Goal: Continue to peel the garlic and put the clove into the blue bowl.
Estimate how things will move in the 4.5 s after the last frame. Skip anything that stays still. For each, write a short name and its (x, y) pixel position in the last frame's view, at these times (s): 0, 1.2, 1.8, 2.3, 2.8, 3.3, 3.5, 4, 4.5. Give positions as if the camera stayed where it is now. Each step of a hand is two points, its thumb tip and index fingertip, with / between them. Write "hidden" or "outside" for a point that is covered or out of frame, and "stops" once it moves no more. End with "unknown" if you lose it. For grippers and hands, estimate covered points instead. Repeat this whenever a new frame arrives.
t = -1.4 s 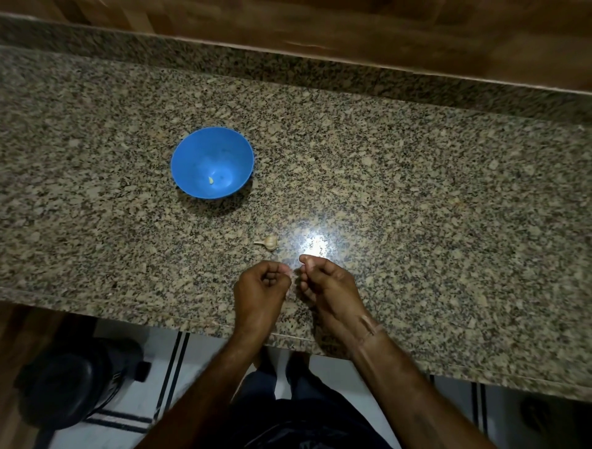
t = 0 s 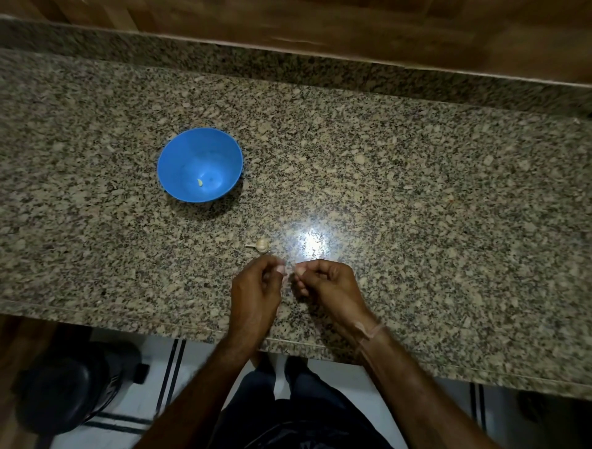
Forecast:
garlic clove: (293, 269) (282, 279) (271, 278) (263, 278) (265, 272) (271, 266) (273, 267) (274, 266) (281, 264)
left hand: (280, 268)/(286, 272) (277, 278)/(278, 292) (266, 278)/(266, 295) (257, 274)/(255, 292) (260, 271)/(262, 277) (264, 266)/(268, 263) (264, 264)/(271, 263) (267, 266)/(271, 267) (260, 263)/(270, 258)
right hand: (300, 269)/(297, 271) (285, 274)/(286, 294) (277, 273)/(279, 292) (268, 275)/(264, 294) (269, 269)/(269, 276) (277, 261)/(276, 270) (280, 261)/(281, 272) (280, 261)/(284, 267) (281, 259)/(279, 269)

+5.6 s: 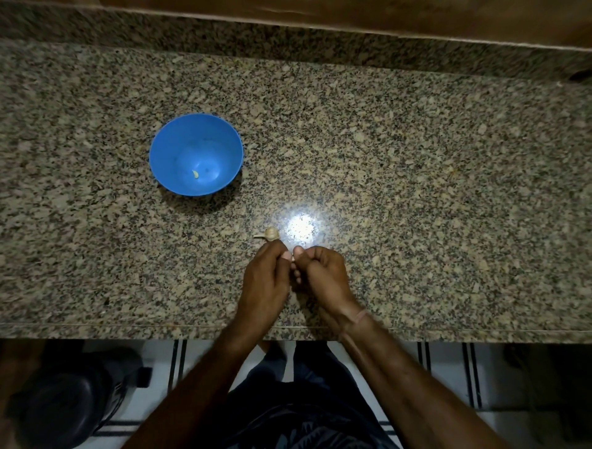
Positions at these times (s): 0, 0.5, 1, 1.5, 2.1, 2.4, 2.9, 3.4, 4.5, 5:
left hand: (283, 254)/(283, 268) (281, 253)/(282, 268) (282, 255)/(287, 271) (285, 254)/(288, 265) (288, 254)/(292, 265) (281, 245)/(291, 258) (291, 254)/(287, 266) (286, 246)/(291, 265) (286, 248)/(288, 268) (296, 254)/(294, 253)
right hand: (294, 248)/(295, 265) (290, 250)/(295, 269) (295, 250)/(298, 264) (292, 254)/(291, 259) (295, 248)/(297, 267) (292, 246)/(292, 265) (296, 249)/(301, 265) (297, 246)/(295, 272) (298, 256)/(295, 256) (299, 255)/(298, 253)

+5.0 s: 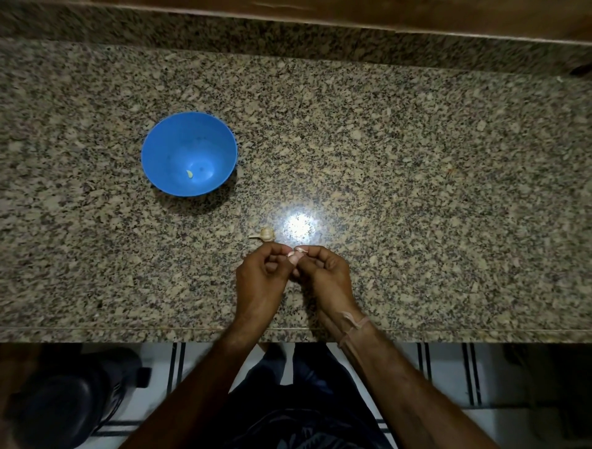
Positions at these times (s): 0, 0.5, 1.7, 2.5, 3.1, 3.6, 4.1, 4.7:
garlic clove: (292, 255) (288, 257) (305, 245) (292, 252) (295, 253) (281, 257) hidden hidden
papery garlic skin: hidden hidden hidden hidden hidden (289, 259) (293, 242) (299, 262)
left hand: (292, 255)/(290, 253) (284, 256)/(284, 256) (288, 257)/(286, 261) (284, 254)/(289, 250) (288, 251)/(281, 258) (282, 256)/(281, 254) (262, 281)/(254, 267) (280, 275)/(283, 275)
right hand: (294, 256)/(294, 253) (298, 256)/(293, 248) (305, 248)/(297, 250) (300, 255)/(296, 249) (302, 254)/(301, 252) (285, 258)/(282, 257) (297, 256)/(293, 241) (304, 274)/(298, 262)

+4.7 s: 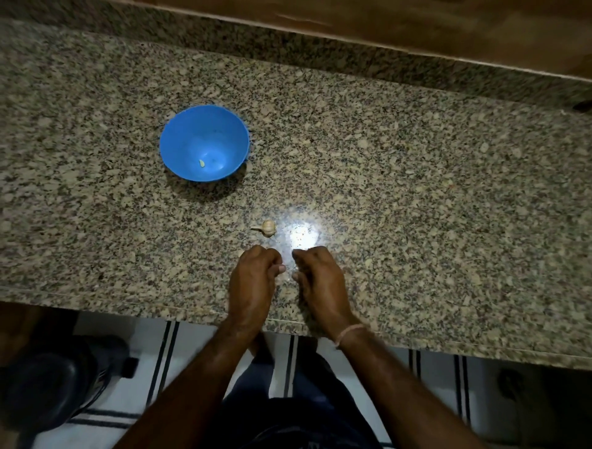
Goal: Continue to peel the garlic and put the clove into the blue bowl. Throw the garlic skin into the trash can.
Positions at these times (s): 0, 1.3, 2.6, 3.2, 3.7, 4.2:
papery garlic skin: (296, 256) (278, 271) outside (19, 401) hidden hidden
left hand: (277, 267)/(279, 267) (249, 284)/(257, 286) outside outside/(3, 430) unknown
right hand: (300, 269)/(295, 256) (281, 271)/(279, 277) outside (22, 407)/(23, 407) (21, 401)/(29, 403) outside

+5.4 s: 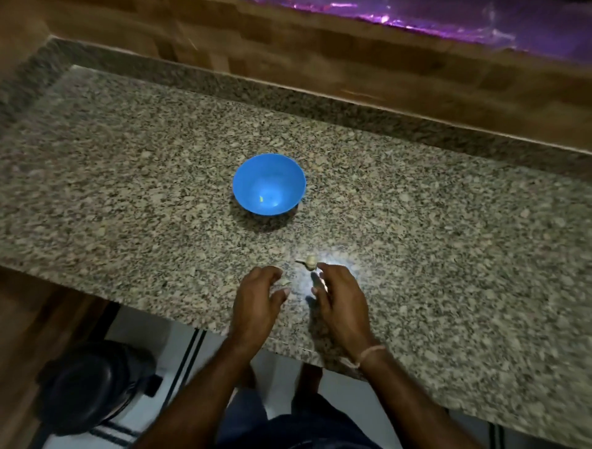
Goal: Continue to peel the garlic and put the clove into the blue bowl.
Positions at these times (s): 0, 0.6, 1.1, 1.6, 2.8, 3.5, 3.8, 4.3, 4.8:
small garlic bulb with stem: (311, 263) (311, 263) (309, 265) (316, 262) (329, 286) (309, 275) (300, 263) stops
garlic clove: hidden (270, 214) (276, 203) stops
garlic clove: hidden hidden hidden hidden hidden (327, 277) (321, 289) (317, 297) (317, 295)
left hand: (285, 290)/(281, 276) (266, 207)/(267, 207) (296, 262)/(301, 249) (310, 257)/(323, 267) (328, 285)/(330, 275) (310, 274)/(316, 266) (304, 268)/(303, 251) (302, 303)/(290, 279) (301, 305)/(291, 299)
right hand: (319, 286)/(318, 265) (312, 277)/(321, 248) (307, 271)/(308, 254) (315, 265)/(319, 251) (331, 286)/(337, 283) (328, 279)/(329, 279) (320, 293)/(324, 289) (323, 300)/(320, 299) (326, 301)/(320, 300)

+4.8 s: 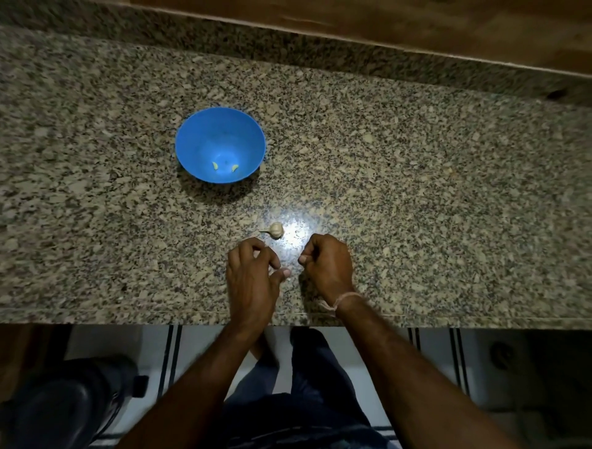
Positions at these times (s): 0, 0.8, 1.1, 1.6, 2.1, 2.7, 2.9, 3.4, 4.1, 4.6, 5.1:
left hand: (288, 271)/(277, 268) (293, 254)/(297, 249) (296, 250)/(300, 249) (295, 248)/(300, 249) (299, 250)/(302, 249) (293, 255)/(300, 259) (291, 255)/(295, 261) (299, 250)/(301, 265) (302, 251)/(305, 260) (299, 241)/(303, 256) (305, 248)/(305, 255)
right hand: (312, 261)/(307, 262) (304, 253)/(301, 252) (305, 251)/(304, 247) (303, 251)/(302, 249) (305, 253)/(304, 250) (302, 256)/(300, 256) (300, 259)/(300, 262) (311, 251)/(305, 253) (311, 253)/(309, 257) (310, 254)/(306, 255) (314, 253)/(312, 254)

